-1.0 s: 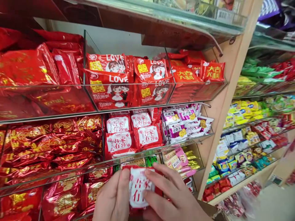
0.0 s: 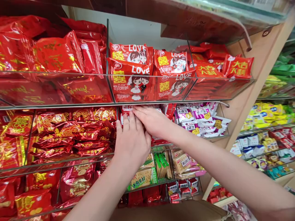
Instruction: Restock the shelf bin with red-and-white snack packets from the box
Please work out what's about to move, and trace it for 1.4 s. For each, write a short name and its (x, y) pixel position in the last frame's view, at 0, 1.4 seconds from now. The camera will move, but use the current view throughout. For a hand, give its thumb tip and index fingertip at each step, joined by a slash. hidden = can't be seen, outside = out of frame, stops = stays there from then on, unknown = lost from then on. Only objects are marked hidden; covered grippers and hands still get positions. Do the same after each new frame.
left hand: (147, 131)/(138, 115) (156, 124)/(148, 111)
right hand: (138, 120)/(132, 112) (159, 113)/(158, 115)

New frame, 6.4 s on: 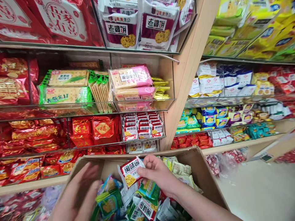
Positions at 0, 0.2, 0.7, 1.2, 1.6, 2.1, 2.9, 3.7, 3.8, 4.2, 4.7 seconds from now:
small red-and-white cracker packet: (132, 171) (134, 181) (158, 128) (158, 130) (157, 131) (162, 133) stops
small red-and-white cracker packet: (147, 209) (147, 209) (147, 209) (147, 209) (147, 209) (147, 209) outside (186, 220) (186, 219) (182, 210) (180, 208)
green-and-white cracker packet: (136, 212) (136, 212) (136, 212) (136, 212) (136, 212) (136, 212) (136, 212) (149, 216) (151, 216) (131, 188) (123, 168)
left hand: (103, 182)/(99, 162) (131, 172)/(131, 169) (147, 132)/(148, 124) (146, 134)/(149, 125) (145, 134)/(147, 129) (122, 192)/(129, 179) (106, 201)/(118, 190) outside/(153, 198) outside/(154, 206) (130, 194)/(132, 179) (147, 208)/(154, 187)
right hand: (137, 172)/(144, 169) (137, 181)/(140, 173) (162, 129)/(160, 125) (161, 129)/(157, 127) (158, 130)/(155, 129) (146, 177)/(147, 177) (156, 220)/(145, 199) (176, 197)/(168, 190) (175, 198)/(168, 185) outside/(173, 178) outside/(175, 176)

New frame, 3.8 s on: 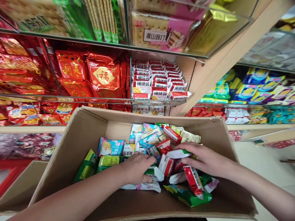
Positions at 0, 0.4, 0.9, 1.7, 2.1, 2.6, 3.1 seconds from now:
small red-and-white cracker packet: (194, 180) (189, 172) (184, 169) hidden hidden hidden hidden
green snack packet: (193, 196) (193, 196) (182, 188) (172, 174) (172, 172) (153, 159) (133, 145)
green-and-white cracker packet: (155, 173) (134, 146) (125, 127) (125, 127) (125, 127) hidden hidden
left hand: (150, 183)/(155, 163) (133, 151)/(134, 139) (149, 164)/(157, 148) (157, 184)/(168, 164) (164, 179)/(171, 166) unknown
right hand: (184, 161)/(175, 149) (191, 183)/(182, 143) (194, 187)/(183, 142) (161, 156)/(152, 133) (205, 186)/(180, 163) (175, 156)/(165, 130) (181, 182)/(179, 174)

